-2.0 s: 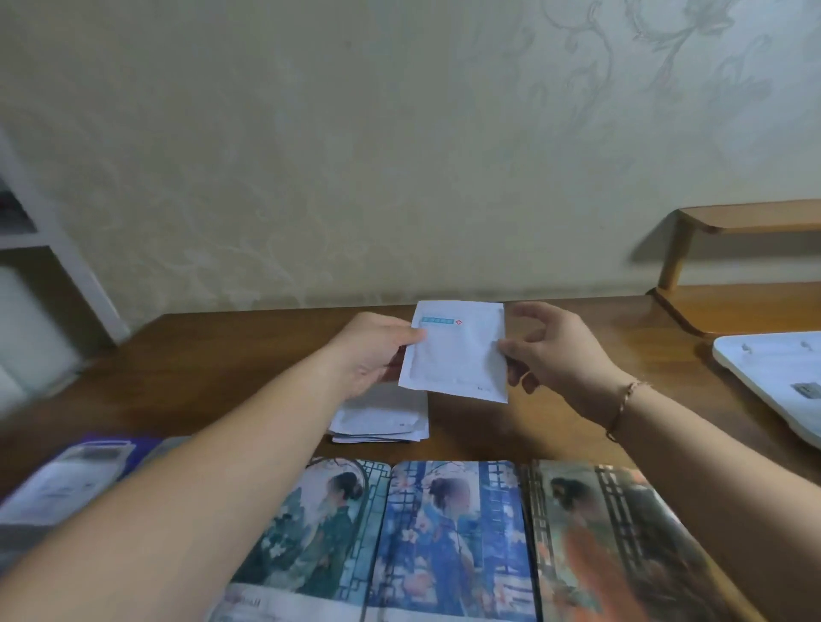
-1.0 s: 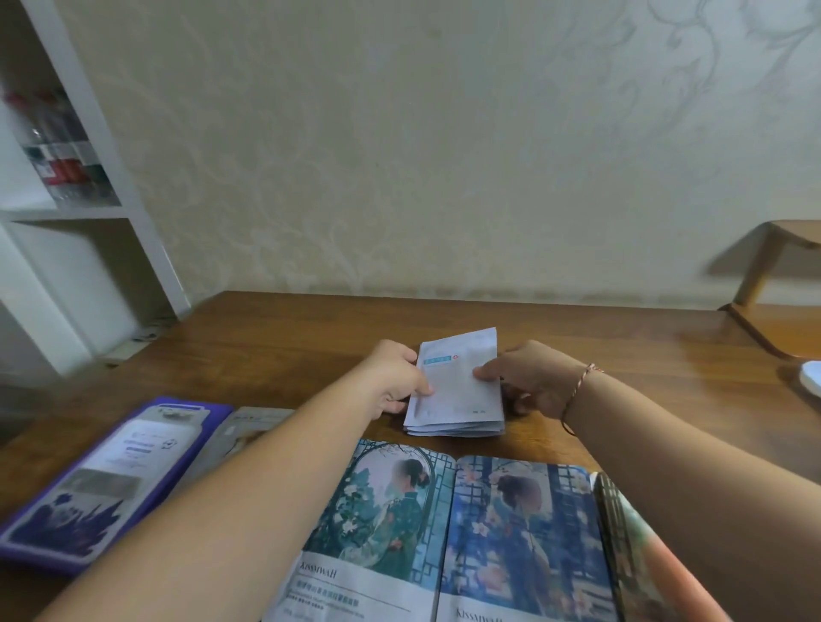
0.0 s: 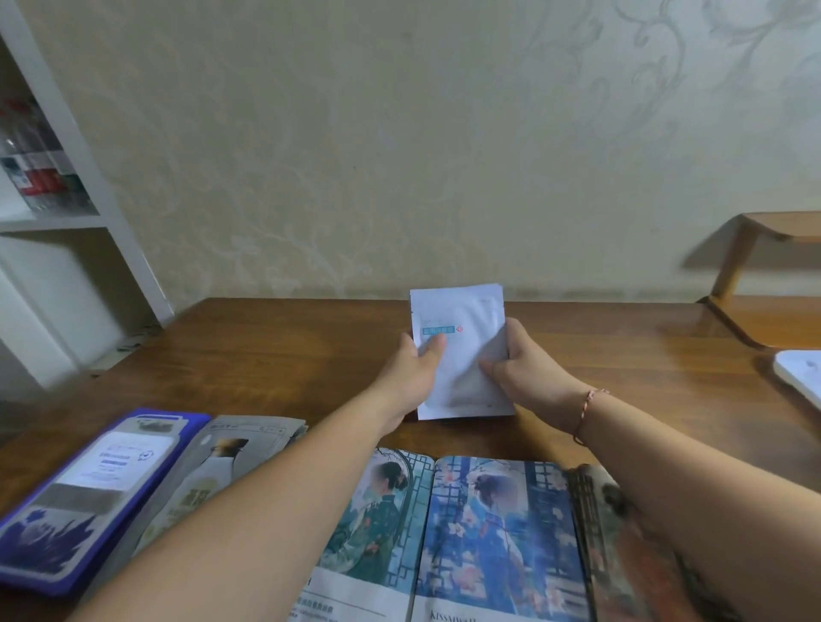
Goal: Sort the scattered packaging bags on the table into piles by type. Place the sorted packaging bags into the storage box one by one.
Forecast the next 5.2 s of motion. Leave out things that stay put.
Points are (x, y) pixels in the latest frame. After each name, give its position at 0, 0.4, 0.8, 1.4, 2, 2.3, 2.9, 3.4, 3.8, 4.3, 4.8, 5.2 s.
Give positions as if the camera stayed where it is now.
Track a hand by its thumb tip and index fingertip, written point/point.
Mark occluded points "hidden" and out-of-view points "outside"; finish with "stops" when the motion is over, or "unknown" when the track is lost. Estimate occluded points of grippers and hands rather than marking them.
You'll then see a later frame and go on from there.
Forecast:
stack of white sachets: (462, 351) (449, 381) (439, 378) stops
blue plastic storage box: hidden hidden outside outside outside outside outside (623, 358) (630, 350) (643, 370) (645, 361) (645, 361)
stack of orange illustrated mask packets: (641, 558) (641, 558) (641, 558) (641, 558) (641, 558) (641, 558) (641, 558) (641, 558) (641, 558) (641, 558) (641, 558) (670, 603)
left hand: (442, 333)/(428, 338) (430, 352)/(400, 342) (652, 591)/(625, 475) outside/(719, 582) outside outside outside (536, 280)/(534, 306) (542, 267)/(508, 272) (534, 314)/(493, 317) outside/(694, 599) outside/(707, 571)
right hand: (484, 363)/(479, 334) (471, 367)/(491, 363) (678, 438)/(687, 407) (805, 553)/(780, 532) outside outside outside (789, 301)/(773, 309) (817, 278)/(809, 297) outside/(818, 363) (802, 563)/(795, 612) (708, 564)/(720, 574)

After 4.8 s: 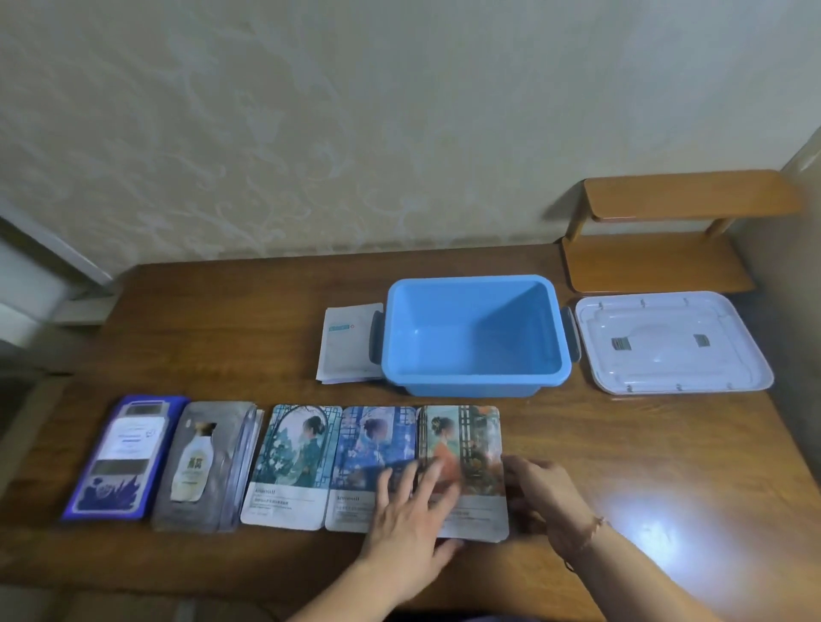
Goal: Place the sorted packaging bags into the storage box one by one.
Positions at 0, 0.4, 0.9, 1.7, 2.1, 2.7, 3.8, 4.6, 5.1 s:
stack of orange illustrated mask packets: (464, 472) (462, 468) (463, 469) (495, 457) (490, 457) (462, 397) (455, 355) (448, 359) (444, 345)
left hand: (464, 534)/(459, 474) (471, 537)/(461, 467) (472, 543)/(453, 480) (475, 460)/(465, 437) (466, 467)/(453, 449) (431, 350)/(412, 333) (434, 380)/(426, 343) (436, 378)/(428, 345) (365, 387)/(350, 363)
right hand: (502, 459)/(496, 477) (465, 462)/(477, 460) (461, 463)/(488, 447) (510, 461)/(511, 429) (502, 468)/(504, 441) (500, 393)/(488, 387) (465, 355)/(478, 349) (462, 369)/(463, 345) (496, 331)/(490, 326)

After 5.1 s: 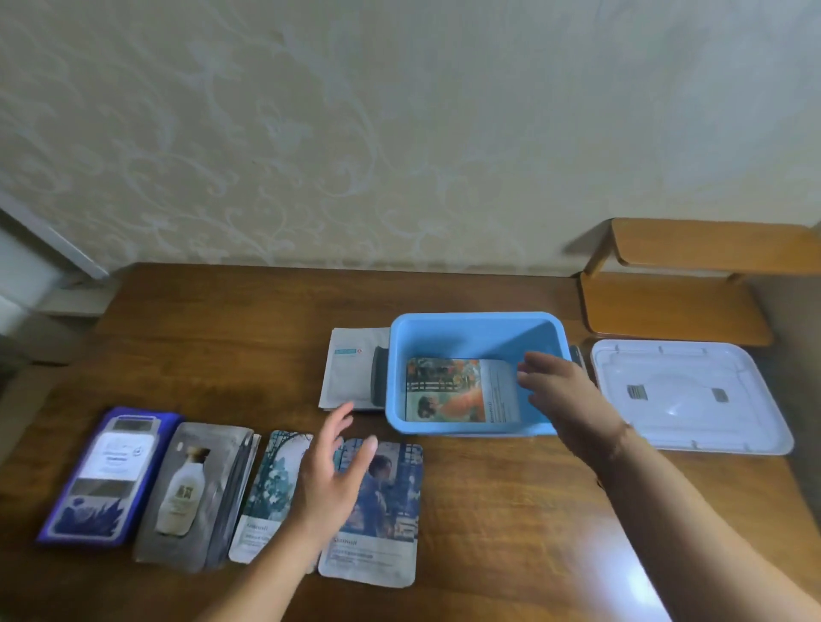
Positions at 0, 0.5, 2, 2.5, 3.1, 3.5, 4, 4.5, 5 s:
blue plastic storage box: (480, 372) (480, 372) (480, 372) (480, 372) (480, 372) (480, 372) (486, 380) (522, 438) (529, 443)
stack of orange illustrated mask packets: (460, 391) (457, 390) (431, 385) (431, 385) (431, 385) (431, 385) (431, 385) hidden hidden
stack of blue illustrated mask packets: (377, 512) (377, 512) (384, 522) (435, 500) (452, 400) (500, 408) (504, 429) (498, 440) (498, 447)
left hand: (375, 433)/(358, 401) (397, 402)/(386, 376) (361, 516)/(357, 486) (423, 502)/(421, 476) (439, 411)/(429, 391) (396, 395)/(381, 375) (403, 414)/(395, 371) (427, 441)/(425, 397) (453, 438)/(455, 393)
right hand: (517, 381)/(510, 375) (501, 385)/(496, 387) (397, 515)/(398, 506) (461, 497)/(452, 485) (464, 456)/(499, 409) (519, 440)/(548, 408) (533, 451)/(550, 422) (526, 447)/(529, 436) (528, 480)/(552, 474)

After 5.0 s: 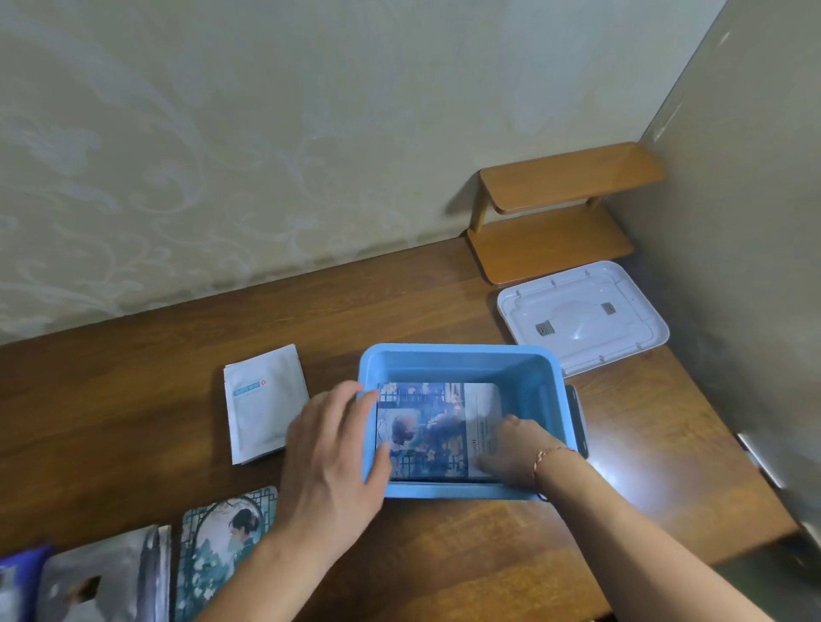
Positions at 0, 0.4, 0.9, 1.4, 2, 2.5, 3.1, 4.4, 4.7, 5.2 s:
blue plastic storage box: (466, 421) (463, 422) (463, 422) (476, 440) (499, 444) (499, 444) (499, 444) (499, 444) (481, 455) (486, 450)
stack of blue illustrated mask packets: (439, 431) (449, 433) (457, 459) (457, 459) (457, 459) (457, 459) (457, 459) hidden hidden hidden
stack of green illustrated mask packets: (226, 558) (226, 558) (226, 558) (226, 558) (226, 558) (224, 584) (210, 563) (462, 463) (500, 464) (473, 464)
left hand: (390, 447)/(377, 399) (402, 448)/(443, 387) (422, 415)/(421, 365) (383, 487)/(372, 457) (243, 591)/(230, 560) (245, 614)/(219, 574) (166, 598)/(137, 556) (360, 433)/(367, 425) (396, 464)/(392, 447) (440, 498)/(443, 456)
right hand: (475, 454)/(495, 436) (475, 451)/(460, 397) (485, 436)/(479, 388) (576, 445)/(569, 424) (355, 586)/(338, 563) (267, 570)/(267, 567) (282, 535)/(265, 536) (517, 460)/(511, 421) (536, 434)/(536, 419) (490, 450)/(518, 421)

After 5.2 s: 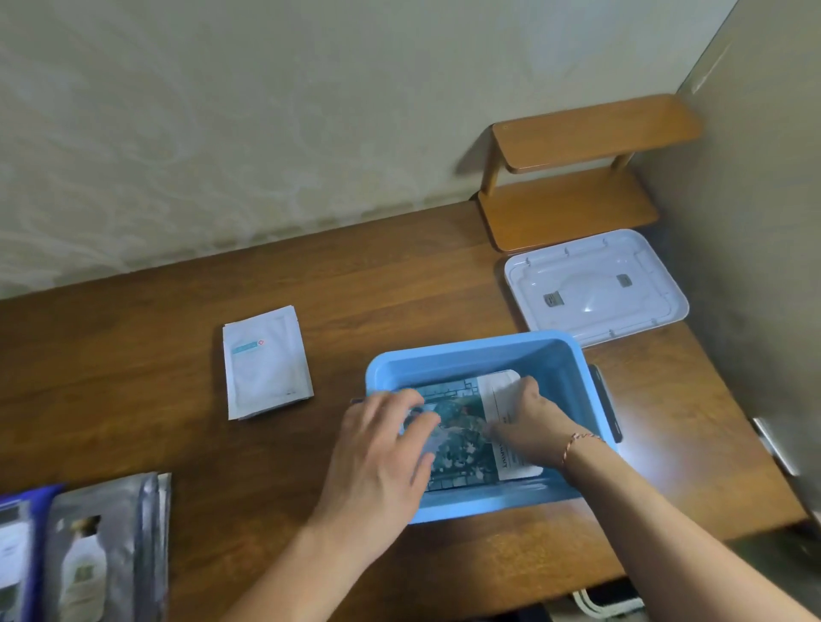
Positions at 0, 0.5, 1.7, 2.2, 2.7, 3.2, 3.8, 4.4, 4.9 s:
stack of purple mask packets: outside outside outside outside outside outside outside (319, 360) (465, 386)
left hand: (428, 463)/(432, 422) (408, 461)/(448, 392) outside outside outside outside outside (267, 364)/(262, 331) (366, 376)/(360, 342)
right hand: (484, 419)/(516, 392) (501, 442)/(477, 378) outside outside outside outside outside (362, 362)/(360, 337) (502, 365)/(495, 349)

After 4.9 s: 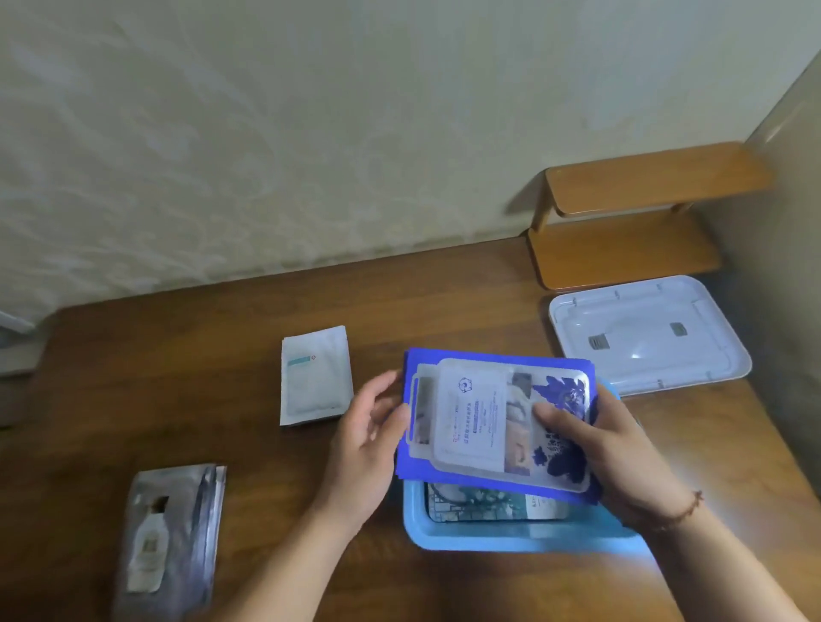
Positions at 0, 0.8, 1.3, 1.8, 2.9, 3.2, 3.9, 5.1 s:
stack of purple mask packets: (498, 425) (502, 466) (493, 466) (492, 469) (448, 503) stops
stack of silver mask packets: (168, 543) (168, 543) (168, 543) (168, 543) (169, 541) (170, 543) (165, 545) (483, 435)
left hand: (405, 405)/(402, 372) (434, 433)/(447, 408) (458, 485)/(491, 433) (442, 486)/(477, 421) (119, 535)/(112, 528) (119, 528)/(121, 519) (138, 527)/(150, 525) (474, 442)/(450, 394)
right hand: (535, 409)/(530, 391) (516, 473)/(545, 446) (523, 492)/(561, 421) (532, 514)/(506, 441) (151, 544)/(222, 515) (158, 534)/(186, 530) (133, 540)/(171, 513) (529, 458)/(534, 416)

